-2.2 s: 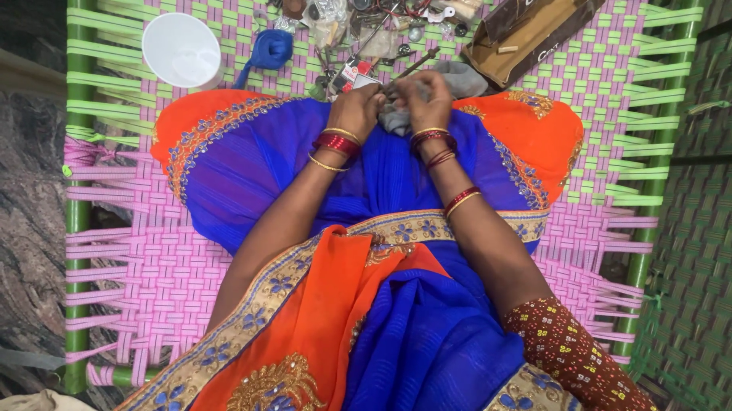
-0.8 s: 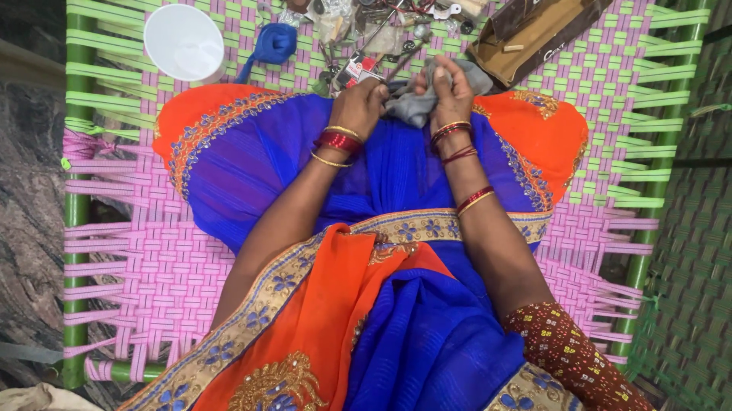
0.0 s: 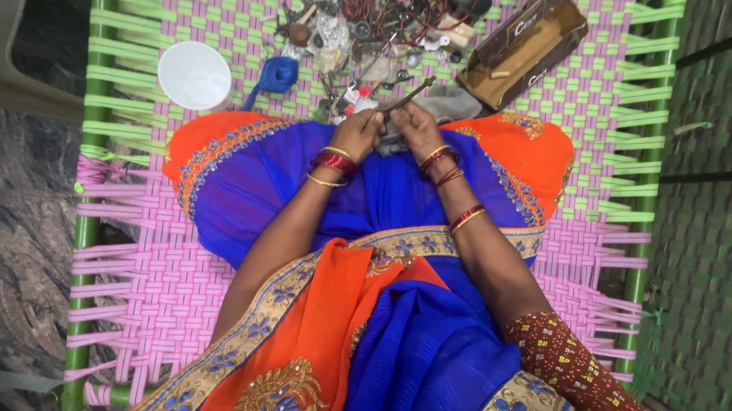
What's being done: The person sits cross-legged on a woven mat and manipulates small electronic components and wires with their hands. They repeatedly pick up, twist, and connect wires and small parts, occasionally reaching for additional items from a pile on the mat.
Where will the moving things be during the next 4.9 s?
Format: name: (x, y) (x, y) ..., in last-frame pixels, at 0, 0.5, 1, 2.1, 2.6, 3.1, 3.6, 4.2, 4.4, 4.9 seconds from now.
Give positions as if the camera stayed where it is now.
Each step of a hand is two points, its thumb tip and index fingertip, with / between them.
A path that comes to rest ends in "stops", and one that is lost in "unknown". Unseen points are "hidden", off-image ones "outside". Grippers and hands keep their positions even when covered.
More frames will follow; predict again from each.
grey cloth: (440, 108) (440, 108) (440, 108) (440, 108) (419, 116) (421, 114) (422, 113) (413, 123) (413, 115) (428, 115)
dark metal rod: (405, 98) (409, 98) (394, 93) (352, 102) (360, 35) hidden hidden hidden hidden hidden
thin silver rod: (375, 60) (375, 60) (375, 60) (375, 60) (375, 60) (375, 60) (365, 65) (381, 74) (396, 103) (419, 120)
left hand: (381, 115)/(382, 127) (383, 119)/(386, 130) (382, 111)/(382, 105) (369, 102)/(363, 101) (384, 33)/(374, 36) outside (351, 76)/(345, 74) (343, 109)/(345, 116) (367, 129)/(362, 136) (390, 144)/(386, 143)
right hand: (397, 110)/(390, 110) (391, 117)/(389, 116) (392, 117)/(389, 117) (396, 102)/(392, 112) (394, 99)/(383, 122) (373, 108)/(373, 133) (371, 112)/(372, 136) (426, 94)/(427, 89) (430, 91)/(437, 86) (481, 78)/(475, 78)

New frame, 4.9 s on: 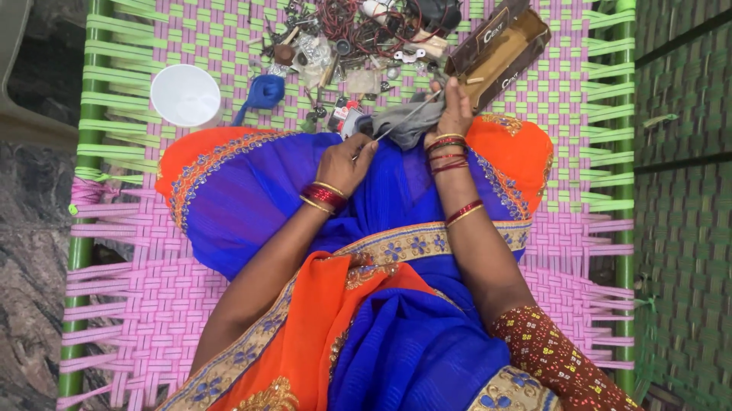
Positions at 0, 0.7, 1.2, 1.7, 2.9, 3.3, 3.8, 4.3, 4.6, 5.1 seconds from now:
grey cloth: (408, 119) (403, 114) (406, 105) (391, 114) (416, 163) (423, 82) (379, 121) (379, 91) (366, 90) (388, 114)
thin silver rod: (400, 121) (399, 112) (389, 99) (377, 144) hidden hidden hidden hidden hidden hidden
left hand: (374, 145)/(371, 145) (370, 135)/(363, 154) (360, 129)/(362, 156) (354, 116)/(364, 111) unknown
right hand: (454, 81)/(449, 82) (448, 85)/(434, 81) (398, 96)/(382, 95) (439, 67)/(420, 69) (394, 41)/(376, 55) (413, 51)/(399, 63) (372, 132)/(366, 146) (363, 123)/(359, 141) (363, 121)/(359, 137) (414, 101)/(402, 109)

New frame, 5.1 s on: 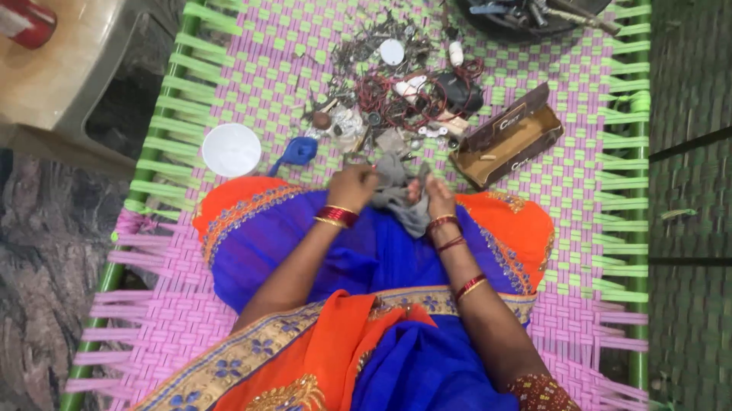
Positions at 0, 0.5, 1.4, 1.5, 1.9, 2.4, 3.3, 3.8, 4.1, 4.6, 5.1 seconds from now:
grey cloth: (398, 192) (385, 185) stops
small thin wire piece: (375, 170) (388, 190) (395, 185) (397, 183) (389, 183) (396, 186) (389, 175) (402, 174) (399, 175) (385, 179) (396, 177)
left hand: (370, 172)/(369, 171) (381, 194)/(382, 191) (386, 191)/(391, 181) (385, 190)/(390, 182) (386, 183)/(385, 181) (394, 186)/(391, 185) (382, 172)/(380, 191) (387, 177)/(391, 170) (385, 177)/(386, 176) (382, 175)/(383, 185) (389, 179)/(392, 173)
right hand: (428, 176)/(416, 181) (395, 193)/(394, 193) (401, 181)/(393, 188) (402, 182)/(395, 185) (394, 188)/(394, 181) (402, 183)/(395, 189) (398, 176)/(397, 184) (414, 170)/(407, 183) (413, 169)/(407, 171) (394, 181)/(394, 180) (405, 174)/(397, 180)

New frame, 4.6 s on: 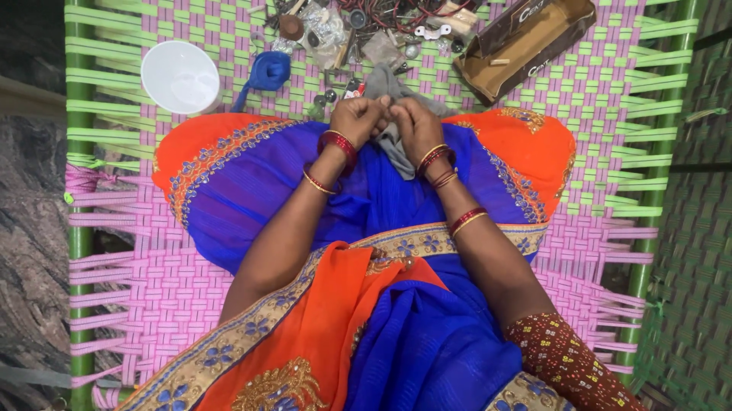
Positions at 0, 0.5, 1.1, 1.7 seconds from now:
left hand: (383, 103)/(385, 115) (392, 108)/(396, 100) (389, 106)/(385, 104) (372, 104)/(373, 98)
right hand: (398, 111)/(398, 109) (410, 101)/(401, 108) (390, 117)/(389, 117) (401, 106)/(399, 94)

